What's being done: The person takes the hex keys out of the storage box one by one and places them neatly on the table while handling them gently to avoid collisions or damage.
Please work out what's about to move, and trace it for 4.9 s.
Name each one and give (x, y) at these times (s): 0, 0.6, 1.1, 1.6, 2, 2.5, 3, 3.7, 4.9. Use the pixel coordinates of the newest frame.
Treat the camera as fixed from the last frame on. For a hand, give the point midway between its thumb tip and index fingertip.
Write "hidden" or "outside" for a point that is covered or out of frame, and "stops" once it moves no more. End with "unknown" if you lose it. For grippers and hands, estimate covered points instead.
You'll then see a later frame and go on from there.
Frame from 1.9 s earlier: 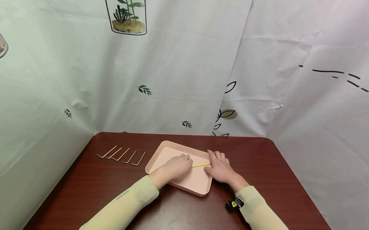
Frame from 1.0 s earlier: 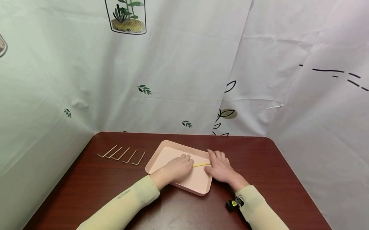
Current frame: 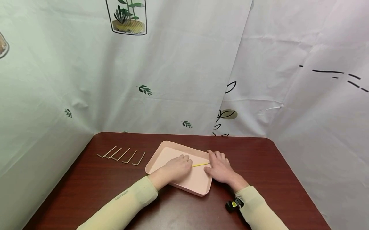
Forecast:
long yellow hex key: (197, 165) (192, 165) (188, 162) (181, 159) (176, 156) (169, 153) (162, 151) (150, 149) (129, 145)
left hand: (185, 168) (180, 167) (175, 164) (169, 161) (163, 160) (156, 159) (150, 158) (136, 157) (115, 155)

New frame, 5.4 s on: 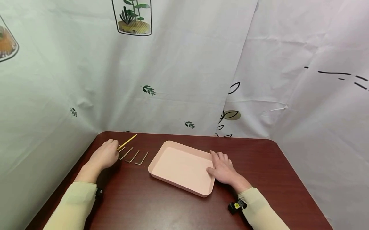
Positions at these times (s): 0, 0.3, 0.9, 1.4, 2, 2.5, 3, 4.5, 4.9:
long yellow hex key: (124, 144) (119, 145) (115, 145) (115, 144) (110, 144) (108, 145) (109, 145) (101, 151) (101, 151)
left hand: (110, 154) (105, 153) (100, 154) (97, 152) (94, 153) (93, 153) (94, 152) (115, 145) (121, 149)

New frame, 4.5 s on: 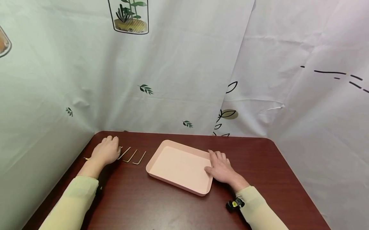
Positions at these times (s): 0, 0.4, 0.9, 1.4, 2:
left hand: (113, 145) (118, 149) (125, 150) (132, 153) unknown

